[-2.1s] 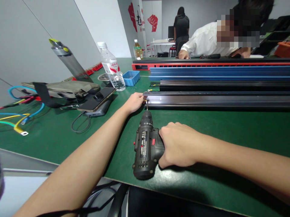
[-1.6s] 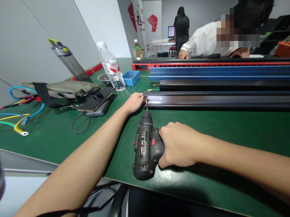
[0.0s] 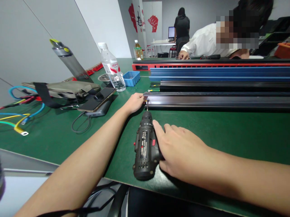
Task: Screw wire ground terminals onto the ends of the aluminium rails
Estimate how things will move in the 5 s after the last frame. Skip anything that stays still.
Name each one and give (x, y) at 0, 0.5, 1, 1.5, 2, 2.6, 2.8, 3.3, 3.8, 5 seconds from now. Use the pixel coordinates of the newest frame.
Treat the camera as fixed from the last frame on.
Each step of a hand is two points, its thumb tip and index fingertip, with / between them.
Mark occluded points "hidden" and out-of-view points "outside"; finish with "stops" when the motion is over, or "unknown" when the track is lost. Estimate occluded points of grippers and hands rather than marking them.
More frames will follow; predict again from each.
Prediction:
right hand: (162, 157)/(153, 129) (134, 195)/(136, 138) (136, 190)/(140, 136) (135, 192)/(139, 136) stops

